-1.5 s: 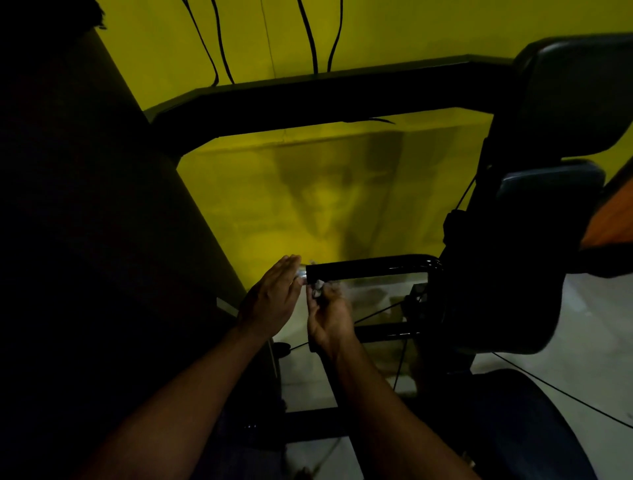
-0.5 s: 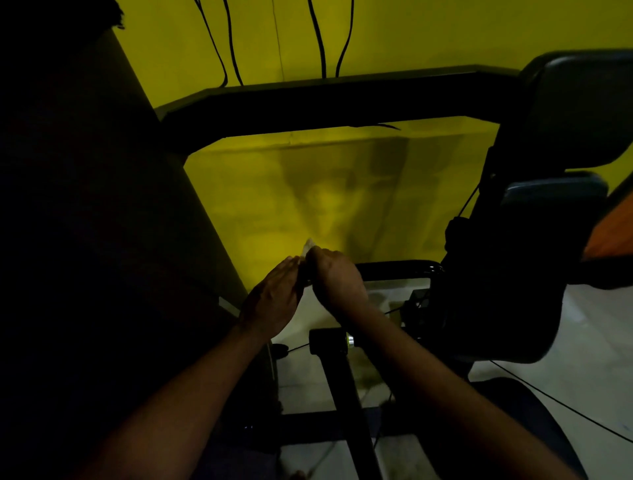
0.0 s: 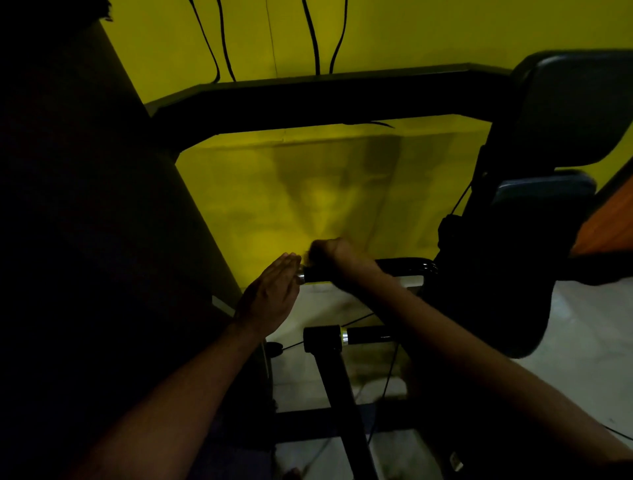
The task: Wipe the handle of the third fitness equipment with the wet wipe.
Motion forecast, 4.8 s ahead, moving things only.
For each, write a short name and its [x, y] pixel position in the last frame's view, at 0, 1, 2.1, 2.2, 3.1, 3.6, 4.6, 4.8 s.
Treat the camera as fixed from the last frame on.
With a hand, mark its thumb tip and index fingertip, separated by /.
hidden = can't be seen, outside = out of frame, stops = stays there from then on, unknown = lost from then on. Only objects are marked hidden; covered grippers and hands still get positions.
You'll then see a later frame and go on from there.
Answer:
white wet wipe: [342, 271] [432, 333] hidden hidden hidden outside outside outside
left hand: [298, 278]/[296, 259] [364, 324]/[365, 300] unknown
right hand: [319, 265]/[320, 260] [440, 323]/[432, 324] unknown

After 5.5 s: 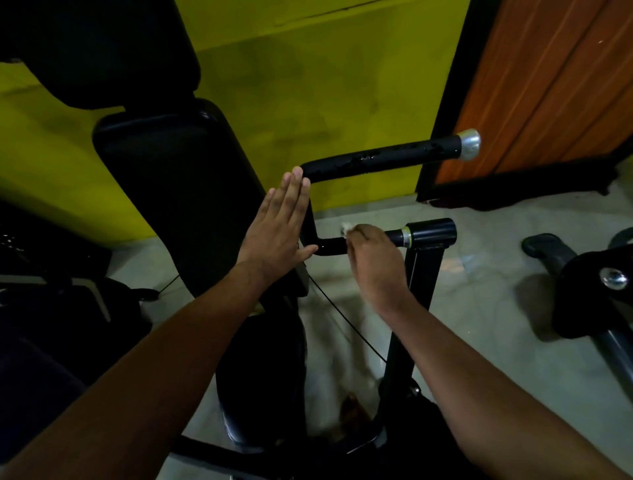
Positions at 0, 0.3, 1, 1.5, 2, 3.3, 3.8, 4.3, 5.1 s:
white wet wipe: [347, 230] [356, 243] [341, 256] [351, 241] [360, 228] [376, 255] [337, 245] [381, 226] [382, 256]
right hand: [347, 250]/[345, 235] [346, 251]/[349, 250] [338, 255]/[342, 252] [335, 250]/[328, 236] [370, 245]/[364, 232] [368, 253]/[370, 253] [355, 258]/[351, 234] [387, 246]/[379, 228] [387, 249]/[389, 237]

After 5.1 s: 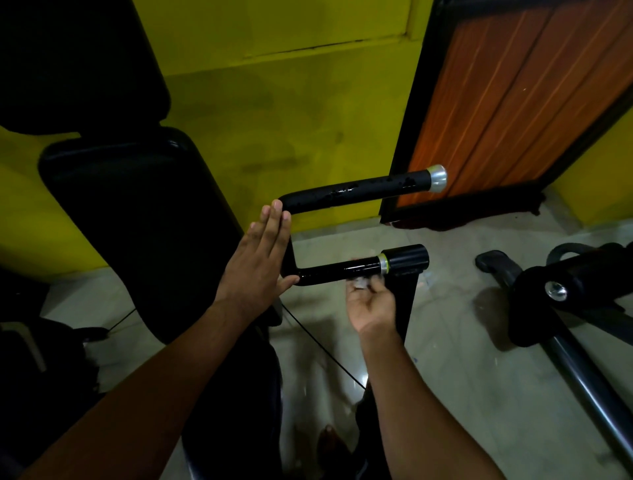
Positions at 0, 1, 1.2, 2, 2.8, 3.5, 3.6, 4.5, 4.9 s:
white wet wipe: [361, 283] [328, 266] [301, 274] [295, 258] [292, 265] [299, 247] [299, 242] [273, 253] [277, 266]
left hand: [298, 279]/[281, 211] [289, 277]/[279, 211] [290, 276]/[278, 210] [266, 237]/[276, 200] [266, 237]/[280, 197] [267, 233]/[281, 194] [268, 232]/[281, 195] [272, 215]/[284, 191] [276, 216]/[286, 193]
right hand: [365, 276]/[367, 265] [340, 282]/[337, 257] [318, 288]/[315, 259] [292, 261]/[292, 245] [297, 265]/[295, 265] [294, 238]/[290, 248] [298, 236]/[294, 246] [276, 264]/[263, 246] [292, 271]/[287, 265]

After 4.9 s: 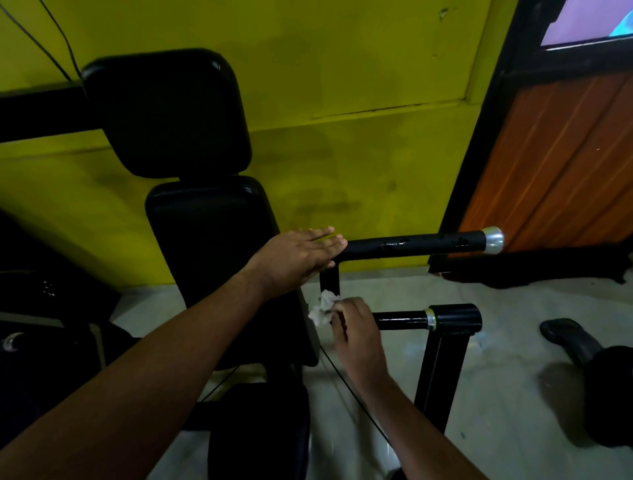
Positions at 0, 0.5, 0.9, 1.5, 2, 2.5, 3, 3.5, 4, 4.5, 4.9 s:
white wet wipe: [323, 308] [339, 292] [347, 274] [349, 290] [345, 298] [322, 306] [315, 290] [346, 306] [344, 282] [347, 305] [327, 245]
left hand: [329, 261]/[339, 240] [329, 261]/[340, 240] [330, 261]/[341, 241] [328, 260]/[339, 241] [330, 260]/[340, 240] [329, 259]/[339, 239] [329, 259]/[339, 240] [329, 261]/[340, 241] [329, 261]/[340, 241] [330, 265]/[335, 240] [323, 283]/[322, 270]
right hand: [337, 315]/[333, 308] [335, 300]/[334, 285] [343, 276]/[338, 278] [343, 285]/[337, 282] [343, 303]/[343, 300] [326, 323]/[321, 312] [322, 320]/[315, 305] [356, 316]/[347, 306] [347, 286]/[334, 287] [352, 310]/[347, 309] [334, 270]/[333, 248]

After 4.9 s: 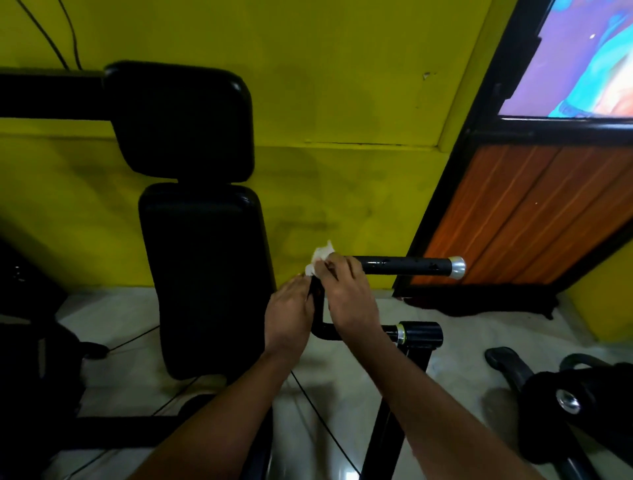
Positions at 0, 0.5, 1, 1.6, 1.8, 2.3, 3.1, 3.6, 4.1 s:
white wet wipe: [320, 257] [322, 257] [332, 276] [334, 283] [331, 283] [328, 260] [346, 255] [366, 257] [363, 253]
left hand: [312, 293]/[310, 281] [316, 307]/[309, 284] [313, 307]/[305, 286] [314, 305]/[305, 284] [314, 305]/[305, 282] [313, 297]/[309, 270] [317, 289]/[311, 263] stops
right hand: [325, 280]/[324, 261] [332, 272]/[321, 255] [333, 292]/[330, 284] [327, 279]/[321, 277] [333, 281]/[333, 279] [330, 280]/[328, 263] [356, 261]/[345, 255] [370, 273]/[365, 254] [360, 277]/[360, 263]

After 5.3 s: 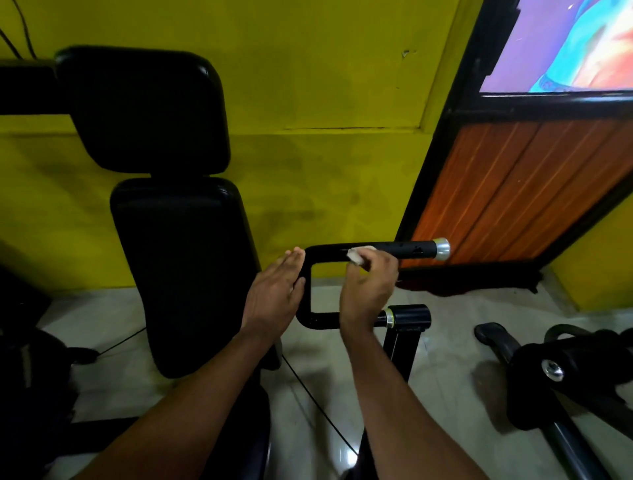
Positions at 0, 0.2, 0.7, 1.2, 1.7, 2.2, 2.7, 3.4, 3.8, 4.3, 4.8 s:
white wet wipe: [360, 254] [340, 253] [365, 242] [337, 234] [338, 245] [367, 265] [373, 267] [387, 241] [366, 234] hidden hidden
left hand: [300, 278]/[298, 250] [300, 276]/[298, 249] [306, 271]/[305, 244] [310, 269]/[309, 245] [314, 265]/[314, 242] [315, 263]/[317, 241] [317, 262]/[317, 241] [323, 261]/[323, 241] [330, 260]/[331, 241] [333, 260]/[335, 242] [342, 257]/[340, 242]
right hand: [345, 259]/[348, 252] [339, 262]/[341, 252] [366, 251]/[359, 234] [345, 234]/[355, 239] [349, 244]/[342, 239] [357, 265]/[358, 263] [360, 265]/[367, 258] [375, 250]/[377, 239] [375, 254]/[373, 240] [363, 237]/[360, 238] [380, 237]/[378, 231]

